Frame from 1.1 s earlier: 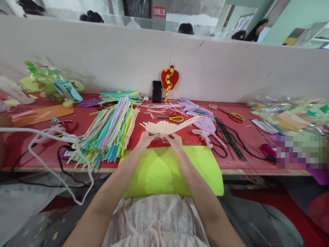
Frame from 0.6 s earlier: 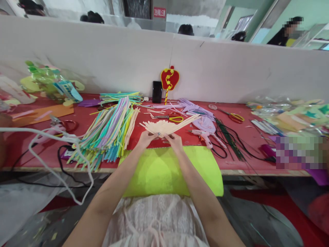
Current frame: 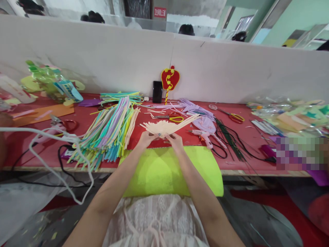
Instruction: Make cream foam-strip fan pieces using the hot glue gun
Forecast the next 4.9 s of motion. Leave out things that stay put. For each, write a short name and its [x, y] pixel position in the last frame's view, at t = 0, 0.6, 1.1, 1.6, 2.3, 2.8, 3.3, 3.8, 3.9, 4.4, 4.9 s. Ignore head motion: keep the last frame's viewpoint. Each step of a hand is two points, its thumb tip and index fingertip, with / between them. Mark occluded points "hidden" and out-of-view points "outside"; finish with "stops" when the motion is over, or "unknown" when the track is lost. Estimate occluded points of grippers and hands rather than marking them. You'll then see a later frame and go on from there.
left hand: [161, 135]/[160, 133] [160, 133]/[159, 133] [159, 131]/[158, 135] [158, 132]/[156, 131] [160, 132]/[159, 135] [162, 134]/[160, 134] [161, 135]/[160, 133] [164, 140]/[164, 139] [164, 140]/[164, 139] [161, 134]/[161, 135] [156, 131]/[156, 131]

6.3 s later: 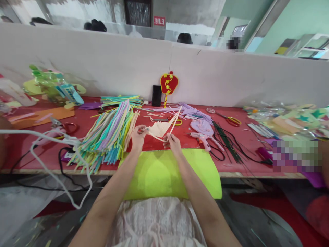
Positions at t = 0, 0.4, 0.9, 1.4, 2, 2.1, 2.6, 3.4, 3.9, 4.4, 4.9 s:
left hand: [147, 131]/[145, 127] [151, 131]/[149, 127] [155, 131]/[152, 131] [159, 136]/[158, 137] [157, 135]/[157, 134] stops
right hand: [168, 134]/[165, 138] [166, 135]/[166, 138] [170, 134]/[167, 133] [163, 137]/[162, 138] [163, 137]/[162, 137] [163, 137]/[163, 137] [162, 138]/[165, 139] [167, 134]/[167, 137] stops

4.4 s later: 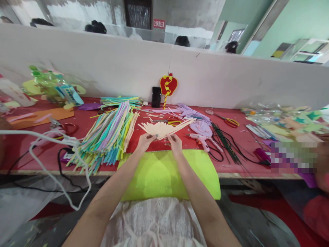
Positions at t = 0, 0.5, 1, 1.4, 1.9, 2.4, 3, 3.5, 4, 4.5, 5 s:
left hand: [158, 136]/[157, 136] [158, 136]/[157, 135] [158, 136]/[157, 135] [158, 136]/[157, 135] [158, 136]/[157, 135] [158, 136]/[157, 135] [158, 137]/[157, 136] [158, 136]/[157, 136] [147, 129]/[149, 131] [147, 128]/[149, 131] [157, 134]/[155, 133]
right hand: [168, 135]/[168, 137] [166, 136]/[166, 137] [162, 139]/[163, 138] stops

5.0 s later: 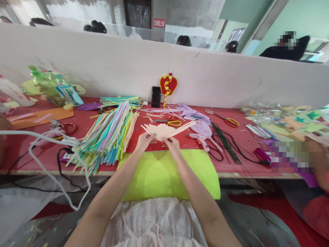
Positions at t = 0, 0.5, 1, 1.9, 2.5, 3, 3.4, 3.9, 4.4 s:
cream foam-strip fan piece: [162, 132] [158, 139] [159, 141] [160, 152] [157, 145] [157, 145] [157, 145] [159, 145] [163, 142]
pink hot glue gun: [201, 139] [201, 139] [201, 139] [201, 139] [201, 139] [201, 139] [201, 140] [204, 138] [209, 135]
left hand: [156, 134]/[155, 134] [146, 138]/[144, 136] [147, 140]/[144, 136] [145, 151]/[141, 148] [142, 142]/[139, 138] [145, 152]/[140, 139] [145, 152]/[142, 141] [144, 152]/[145, 145] [137, 151]/[146, 142]
right hand: [163, 138]/[163, 138] [159, 145]/[161, 145] [165, 145]/[166, 148] [175, 149]/[176, 150] [172, 149]/[173, 142] [174, 151]/[176, 142] [202, 144]/[204, 142] [205, 144]/[208, 144] [209, 144]/[212, 142]

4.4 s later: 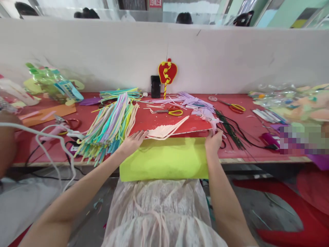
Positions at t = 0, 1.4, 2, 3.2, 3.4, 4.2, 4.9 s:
cream foam-strip fan piece: [163, 131] [164, 140] [162, 137] stops
pink hot glue gun: [212, 122] [194, 124] [194, 124] [186, 125] [179, 126] [175, 127] [172, 130]
left hand: [139, 140]/[147, 132] [157, 140]/[155, 136] [155, 149]/[156, 146] [158, 145]/[159, 143] [156, 142]/[158, 137] [159, 145]/[159, 133] [157, 145]/[159, 141]
right hand: [212, 131]/[215, 128] [195, 131]/[198, 129] [195, 131]/[198, 129] [183, 133]/[188, 134] [177, 135]/[181, 136] [174, 136]/[177, 137] [173, 139]/[173, 139]

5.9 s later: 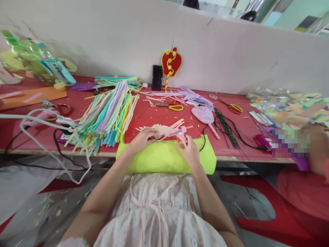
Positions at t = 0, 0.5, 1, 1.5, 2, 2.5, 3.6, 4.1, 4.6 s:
pink hot glue gun: [180, 134] [180, 135] [181, 135] [183, 135] [186, 134] [185, 134] [186, 133] [188, 132] [190, 132]
right hand: [177, 142]/[184, 136] [178, 144]/[183, 137] [179, 143]/[184, 137] [181, 143]/[187, 137] [184, 142]/[190, 136] [183, 142]/[189, 136] [185, 141]/[191, 136] [186, 140]/[192, 136] [187, 140]/[193, 135]

